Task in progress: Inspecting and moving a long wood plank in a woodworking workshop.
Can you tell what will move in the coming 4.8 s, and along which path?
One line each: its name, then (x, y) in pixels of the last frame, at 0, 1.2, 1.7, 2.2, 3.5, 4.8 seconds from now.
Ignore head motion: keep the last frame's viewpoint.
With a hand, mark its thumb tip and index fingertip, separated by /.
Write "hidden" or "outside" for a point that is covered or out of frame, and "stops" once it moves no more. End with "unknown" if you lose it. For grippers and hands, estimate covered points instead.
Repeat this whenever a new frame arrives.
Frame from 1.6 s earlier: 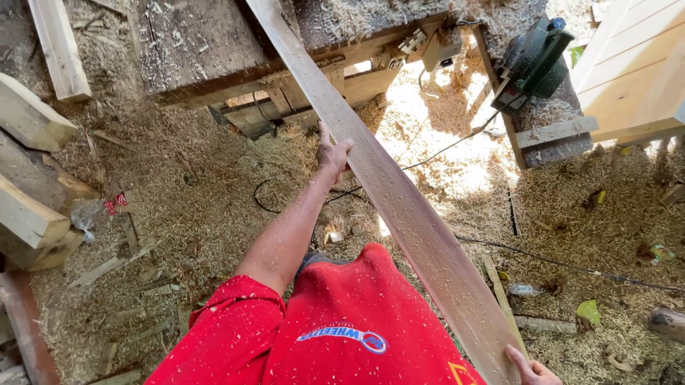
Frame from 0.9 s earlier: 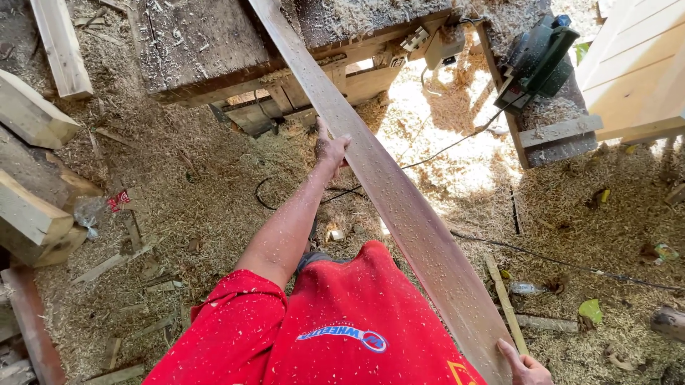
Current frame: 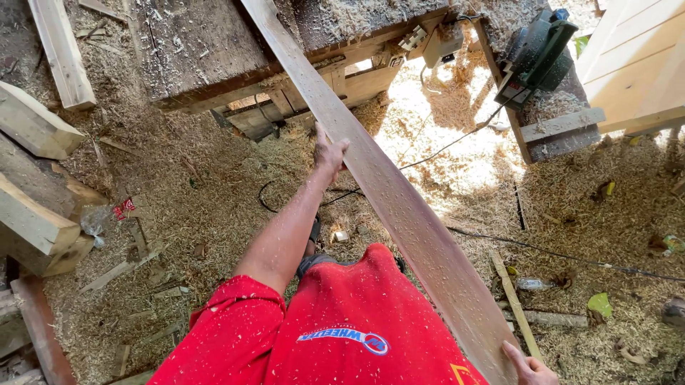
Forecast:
left hand: (345, 142)/(312, 121) (352, 154)/(319, 136) (349, 149)/(317, 130) (348, 145)/(316, 124) (344, 134)/(311, 112) (341, 131)/(307, 109)
right hand: (505, 345)/(511, 365) (509, 356)/(518, 379) (504, 363)/(511, 368) (505, 345)/(512, 370) (494, 339)/(499, 364) (489, 334)/(498, 363)

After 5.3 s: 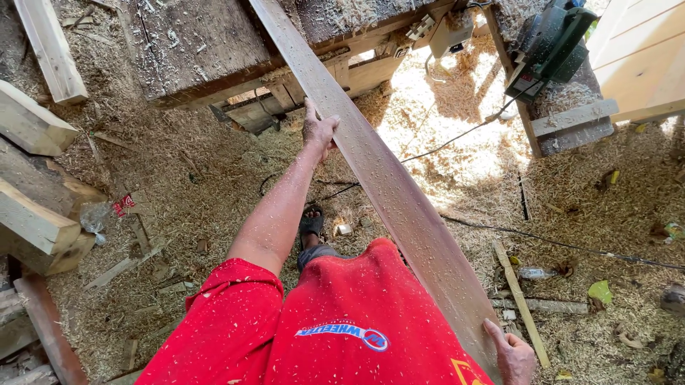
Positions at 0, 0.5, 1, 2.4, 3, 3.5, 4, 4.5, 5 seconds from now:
long reddish-brown wood plank: (377, 172) (376, 170) (375, 169) (383, 181) (373, 168) (368, 162) (367, 159) (384, 187) (390, 195)
left hand: (337, 120)/(303, 98) (337, 118)/(303, 96) (335, 117)/(300, 95) (343, 132)/(308, 106) (334, 118)/(300, 92) (330, 110)/(295, 85) (330, 106)/(295, 80) (340, 136)/(305, 111) (349, 148)/(316, 123)
right hand: (488, 322)/(495, 349) (486, 322)/(492, 347) (485, 321)/(496, 351) (487, 310)/(492, 337) (472, 298)/(476, 322) (466, 291)/(472, 318) (465, 288)/(470, 315) (483, 316)/(489, 343) (483, 344)/(486, 330)

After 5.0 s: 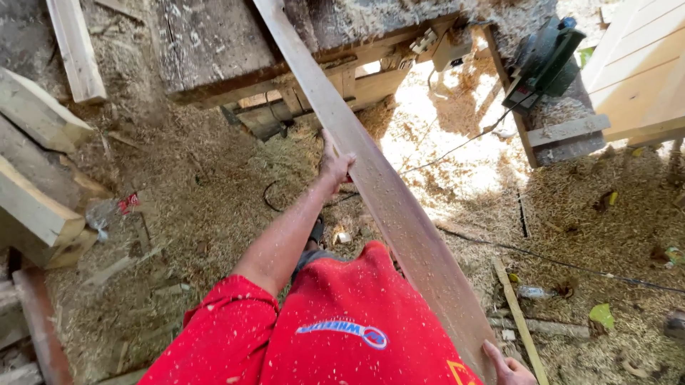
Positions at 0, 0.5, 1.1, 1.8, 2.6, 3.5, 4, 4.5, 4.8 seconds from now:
long reddish-brown wood plank: (392, 204) (387, 202) (383, 188) (389, 202) (375, 185) (383, 191) (382, 188) (377, 184) (375, 183)
left hand: (353, 157)/(321, 131) (349, 153)/(316, 129) (344, 139)/(312, 114) (350, 151)/(317, 127) (341, 135)/(310, 109) (346, 142)/(313, 114) (346, 138)/(316, 111) (342, 134)/(311, 108) (340, 133)/(309, 107)
right hand: (481, 358)/(484, 343) (481, 339)/(488, 368) (473, 324)/(480, 349) (480, 337)/(491, 365) (467, 321)/(473, 351) (477, 327)/(485, 358) (474, 324)/(481, 355) (466, 321)/(471, 351) (463, 320)/(467, 347)

